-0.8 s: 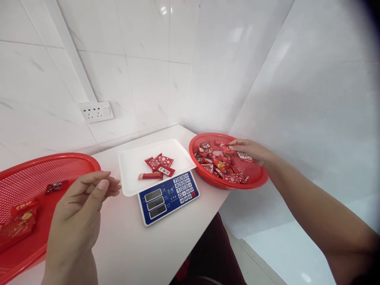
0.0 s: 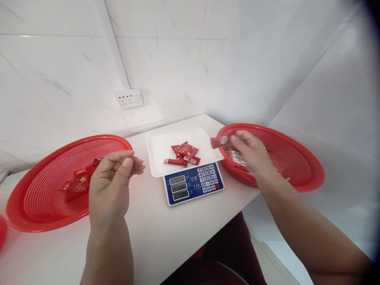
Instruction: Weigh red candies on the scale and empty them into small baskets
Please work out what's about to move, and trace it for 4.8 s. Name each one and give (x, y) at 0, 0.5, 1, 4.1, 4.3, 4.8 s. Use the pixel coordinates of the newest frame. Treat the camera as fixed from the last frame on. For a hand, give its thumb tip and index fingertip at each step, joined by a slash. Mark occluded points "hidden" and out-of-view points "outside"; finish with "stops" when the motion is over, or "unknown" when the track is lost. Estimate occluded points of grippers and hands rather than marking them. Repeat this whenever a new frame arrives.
red candy packet with round logo: (220, 142) (266, 161) (272, 161) (265, 168) (261, 166) (263, 166)
red candy packet with white label and black characters: (239, 158) (273, 178) (280, 177) (277, 184) (273, 183) (277, 183)
right hand: (230, 136)/(230, 139) (273, 161)/(276, 157) (278, 160)/(278, 158) (267, 163)/(266, 163) (267, 161)/(264, 161) (268, 162)/(264, 160)

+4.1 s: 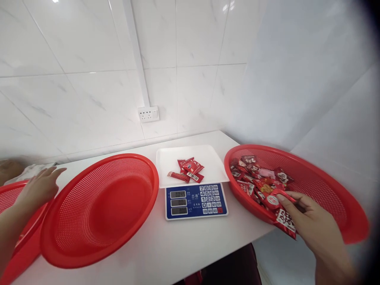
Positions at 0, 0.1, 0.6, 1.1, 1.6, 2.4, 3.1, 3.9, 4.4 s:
red candy packet with round logo: (274, 199) (270, 196) (272, 196) (272, 197) (265, 187) (153, 172) (150, 174) (146, 173) (153, 177)
red candy packet with white label and black characters: (287, 222) (282, 218) (287, 220) (287, 220) (279, 209) (163, 176) (161, 180) (156, 177) (164, 187)
slim red candy stick: (179, 177) (179, 177) (179, 177) (182, 177) (134, 161) (115, 203) stops
red polka-dot candy packet: (195, 167) (195, 167) (195, 167) (195, 167) (195, 167) hidden hidden (198, 166) (144, 153)
small red candy packet: (182, 165) (182, 165) (182, 165) (182, 165) (182, 165) (182, 165) (181, 164) (135, 182) (135, 182)
right hand: (275, 193)/(277, 194) (274, 192)/(275, 191) (277, 193)/(274, 189) (277, 194)/(275, 191) (272, 183)/(270, 182) (185, 166)/(185, 158) (175, 163)/(177, 154) (188, 164)/(186, 156) (164, 140)/(167, 128)

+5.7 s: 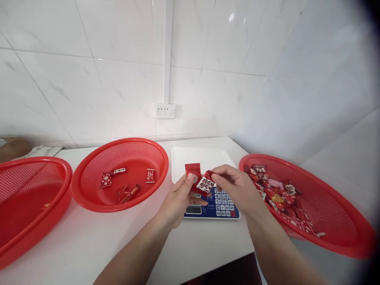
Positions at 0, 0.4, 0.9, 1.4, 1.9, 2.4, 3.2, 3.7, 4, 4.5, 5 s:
red candy packet with round logo: (193, 173) (203, 187) (211, 188) (212, 188) (210, 179) (198, 169) (198, 167) (202, 165) stops
red candy packet with white label and black characters: (205, 184) (222, 198) (228, 201) (230, 206) (224, 194) (206, 171) (212, 170) (215, 170) stops
orange and red snack packet: (277, 199) (277, 199) (277, 199) (277, 199) (277, 199) (277, 199) (277, 199) (279, 197) (280, 195) (284, 190) (212, 158)
left hand: (193, 172)/(204, 177) (205, 184)/(207, 201) (211, 192)/(211, 199) (210, 191)/(202, 205) (200, 181)/(199, 195) (185, 169)/(185, 165) (190, 172)/(188, 168) (191, 174)/(189, 169) (197, 177)/(193, 172) (198, 175)/(194, 171) (193, 176)/(190, 170)
right hand: (211, 175)/(210, 178) (223, 184)/(219, 183) (226, 182)/(224, 186) (228, 184)/(227, 189) (225, 176)/(224, 180) (207, 163)/(204, 165) (195, 177)/(192, 168) (269, 187)/(265, 178) (274, 201)/(270, 188) (283, 197)/(275, 182) (216, 150)/(221, 149)

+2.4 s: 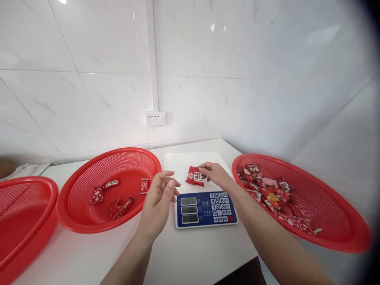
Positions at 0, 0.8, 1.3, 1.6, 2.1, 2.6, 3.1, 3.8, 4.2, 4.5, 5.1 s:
orange and red snack packet: (273, 199) (273, 199) (273, 196) (273, 194) (276, 188) (204, 162) (199, 165) stops
pink candy packet: (270, 182) (270, 182) (270, 182) (270, 182) (270, 182) (270, 182) (270, 182) (270, 182) (270, 182) (269, 179) (266, 173)
left hand: (173, 179)/(174, 174) (178, 182)/(177, 177) (180, 184)/(179, 178) (187, 186)/(184, 180) (186, 184)/(183, 180) (182, 185)/(180, 179) (179, 182)/(178, 178) (182, 185)/(177, 178) (184, 186)/(179, 180) stops
right hand: (199, 169)/(197, 170) (188, 184)/(185, 175) (263, 187)/(258, 178) (269, 201)/(265, 188) (277, 195)/(268, 181) (208, 154)/(213, 152) (215, 157)/(210, 152) (287, 209)/(276, 199) (269, 203)/(263, 188) (261, 196)/(253, 178) (271, 176)/(267, 176)

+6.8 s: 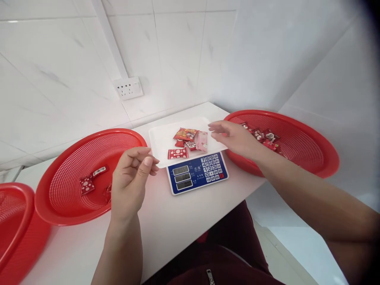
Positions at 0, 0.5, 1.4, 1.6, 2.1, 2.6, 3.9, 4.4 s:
pink candy packet: (202, 141) (202, 141) (202, 141) (202, 141) (202, 141) (202, 141) (203, 138) (202, 132)
right hand: (212, 134)/(206, 126) (236, 155)/(235, 145) (237, 155)/(235, 145) (236, 155)/(235, 144) (237, 155)/(235, 145) (238, 155)/(236, 144) (203, 153)/(199, 147) (198, 148)/(192, 144)

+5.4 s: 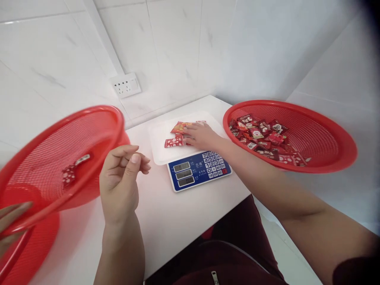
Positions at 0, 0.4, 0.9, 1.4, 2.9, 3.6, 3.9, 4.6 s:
left hand: (140, 156)/(136, 150) (136, 155)/(136, 149) (135, 155)/(135, 151) (135, 155)/(135, 150) (134, 153)/(135, 149) (143, 152)/(143, 149) (142, 152)/(143, 149) (153, 158)/(150, 150)
right hand: (183, 139)/(179, 132) (175, 137)/(177, 138) (186, 132)/(187, 135) (194, 141)/(190, 143) (229, 153)/(220, 147) (236, 161)/(226, 153) (232, 162)/(223, 154) (227, 159)/(217, 152)

